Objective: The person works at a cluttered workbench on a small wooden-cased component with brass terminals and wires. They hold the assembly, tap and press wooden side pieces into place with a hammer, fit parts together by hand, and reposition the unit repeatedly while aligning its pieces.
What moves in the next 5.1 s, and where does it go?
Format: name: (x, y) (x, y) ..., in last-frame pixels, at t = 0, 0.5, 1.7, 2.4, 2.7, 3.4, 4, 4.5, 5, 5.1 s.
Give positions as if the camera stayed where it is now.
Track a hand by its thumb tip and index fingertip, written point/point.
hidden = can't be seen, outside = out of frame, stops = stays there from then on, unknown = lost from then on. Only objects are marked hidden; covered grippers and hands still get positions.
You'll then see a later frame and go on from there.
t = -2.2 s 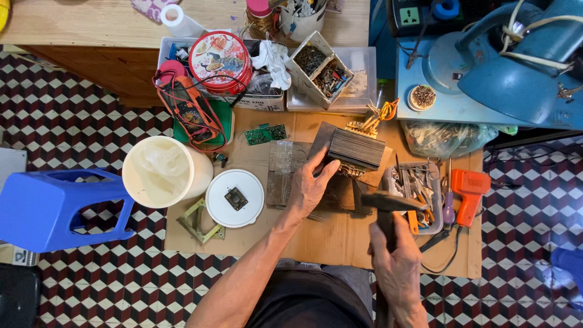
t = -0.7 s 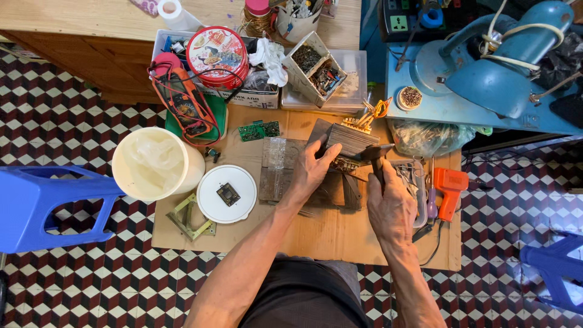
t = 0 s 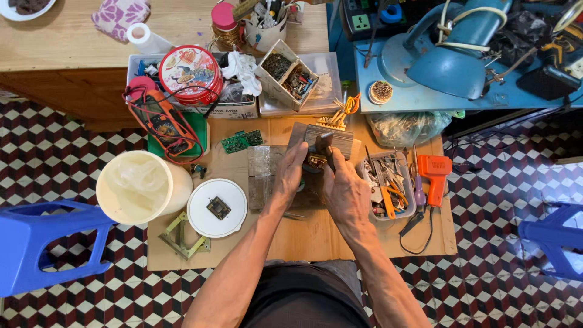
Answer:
hammer with wooden handle: (330, 159) (358, 166) (366, 191) (366, 166) (352, 163) (270, 180) (279, 175) (278, 169) (257, 170) (248, 184)
left hand: (305, 143)/(310, 135) (315, 143)/(313, 137) (318, 144)/(306, 131) (316, 142)/(304, 133) (316, 142)/(306, 131) (271, 146)/(282, 157) (285, 141)/(294, 151) (289, 131)/(296, 145) (268, 140)/(260, 137) (261, 156)/(254, 153)
right hand: (326, 168)/(332, 149) (354, 174)/(361, 159) (369, 173)/(365, 178) (361, 169)/(370, 152) (349, 170)/(356, 151) (350, 146)/(353, 137) (343, 145)/(335, 142) (342, 146)/(333, 145) (374, 174)/(368, 169) (370, 196)/(366, 194)

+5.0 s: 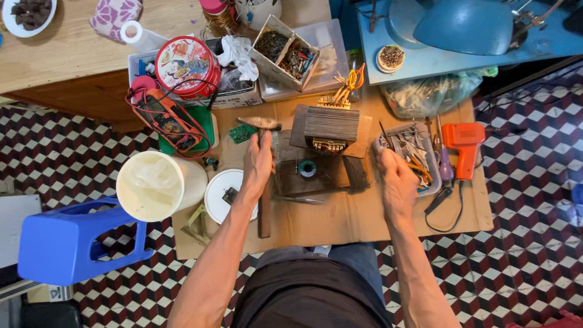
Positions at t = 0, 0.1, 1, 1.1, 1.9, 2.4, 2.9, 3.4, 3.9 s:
hammer with wooden handle: (263, 159) (258, 174) hidden hidden (320, 177) stops
laminated transformer with terminals and yellow wires: (332, 125) (332, 125) (326, 133) stops
thin dark metal strip: hidden hidden hidden hidden (359, 156) (375, 153) (366, 149) (364, 146) (360, 147)
left hand: (269, 128)/(263, 125) (266, 144)/(259, 141) (342, 153)/(327, 110) (352, 148)/(341, 103) (342, 152)/(339, 109) (342, 151)/(337, 108) (346, 150)/(321, 104) (346, 150)/(319, 103) (358, 151)/(322, 101)
right hand: (387, 153)/(381, 147) (385, 177)/(382, 174) (360, 156)/(368, 153) (362, 155)/(367, 151) (363, 171)/(360, 164) (379, 162)/(382, 153) (376, 158)/(379, 150) (374, 155)/(376, 145) (374, 154)/(375, 143)

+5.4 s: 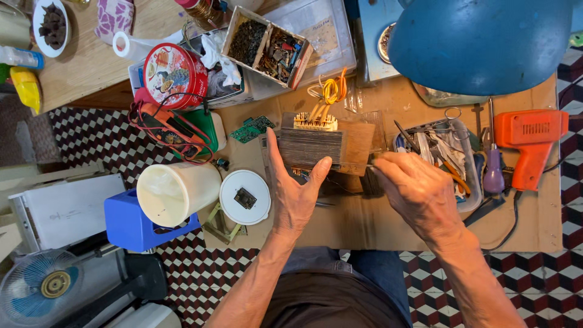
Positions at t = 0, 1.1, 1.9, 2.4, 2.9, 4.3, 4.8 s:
hammer with wooden handle: (272, 175) (272, 175) (272, 175) (272, 175) (272, 175) (276, 170) (271, 197)
laminated transformer with terminals and yellow wires: (310, 148) (313, 145) (313, 145) (315, 145) (315, 146) (321, 139) (321, 139)
thin dark metal strip: (357, 165) (349, 166) (345, 164) (346, 164) (340, 165) hidden hidden
left hand: (329, 163)/(267, 129) (328, 165)/(282, 134) (319, 164)/(289, 135) (319, 163)/(290, 133) (319, 162)/(290, 134) (282, 184)/(266, 176) (272, 227)/(275, 217)
right hand: (377, 174)/(376, 163) (376, 177)/(368, 168) (366, 173)/(358, 165) (365, 173)/(359, 166) (366, 174)/(359, 168) (404, 254)/(416, 233) (284, 243)/(293, 210)

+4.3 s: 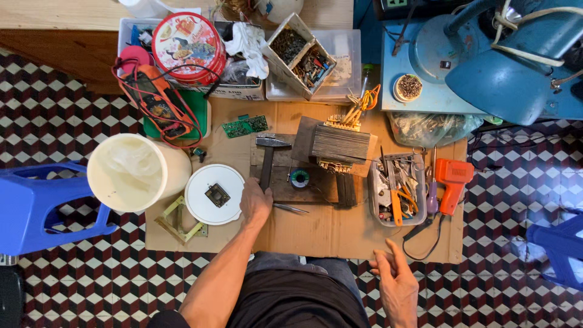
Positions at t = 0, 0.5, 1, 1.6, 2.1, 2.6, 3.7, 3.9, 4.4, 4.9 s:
hammer with wooden handle: (267, 169) (293, 184) (393, 207) (395, 205) (382, 203) (400, 187) (386, 184) (391, 201) (381, 199) (376, 201)
left hand: (271, 182)/(254, 172) (291, 213)/(288, 205) (342, 159)/(296, 126) (356, 160)/(317, 130) (356, 160)/(315, 131) (354, 158)/(319, 130) (353, 158)/(317, 130) (354, 158)/(321, 130) stops
right hand: (378, 253)/(385, 238) (311, 225)/(318, 197) (400, 194)/(392, 190) (397, 193)/(388, 194) (385, 191)/(378, 193) (393, 197)/(406, 177) (383, 194)/(397, 173) (394, 190)/(387, 185) (387, 188)/(380, 189) (390, 188)/(381, 189)

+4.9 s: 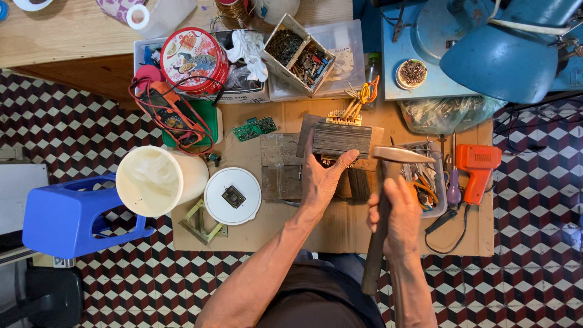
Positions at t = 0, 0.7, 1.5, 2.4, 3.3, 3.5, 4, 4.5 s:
hammer with wooden handle: (385, 195) (394, 192) (359, 154) (351, 238) (355, 227) stops
laminated transformer with terminals and yellow wires: (342, 140) (341, 140) (345, 139) (340, 139) (326, 145) stops
thin dark metal strip: hidden hidden hidden hidden hidden (376, 180) (368, 164) (366, 163)
left hand: (356, 153)/(324, 127) (354, 154)/(326, 130) (298, 159)/(314, 139) (291, 167)/(288, 156) (346, 153)/(314, 126) (352, 155)/(310, 126) stops
right hand: (397, 180)/(389, 182) (388, 182)/(384, 176) (348, 179)/(352, 155) (340, 235)/(339, 219) (371, 171)/(373, 165) (379, 186)/(379, 183) (373, 172)/(377, 164) (377, 174)/(378, 162)

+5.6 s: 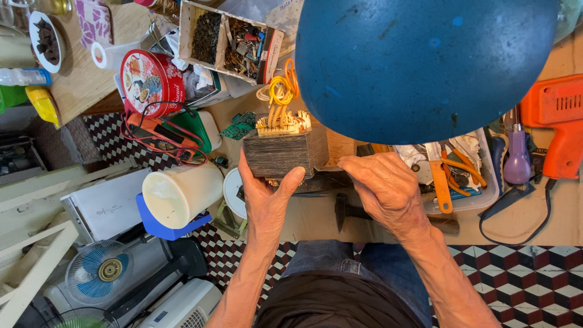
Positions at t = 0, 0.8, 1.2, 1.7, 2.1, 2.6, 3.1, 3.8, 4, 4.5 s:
laminated transformer with terminals and yellow wires: (284, 152) (285, 152) (284, 152) (282, 154) (285, 153) (284, 150) (251, 178) (277, 154) (287, 145) (269, 161)
thin dark metal strip: (329, 169) (329, 166) (325, 167) (321, 170) (327, 171) hidden hidden (312, 157) (314, 154) (310, 163)
left hand: (298, 174)/(254, 137) (299, 174)/(258, 138) (300, 173)/(260, 138) (300, 173)/(259, 139) (307, 171)/(258, 140) (312, 166)/(249, 140) (280, 209)/(242, 161) (268, 168)/(245, 137) (270, 164)/(271, 131) (285, 187)/(256, 160)
right hand: (354, 174)/(344, 163) (362, 169)/(344, 155) (351, 172)/(336, 160) (351, 176)/(334, 160) (361, 187)/(351, 169) (330, 188)/(332, 182) (343, 166)/(341, 158) (327, 149)/(335, 149) (331, 146)/(338, 148) (331, 159)/(338, 159)

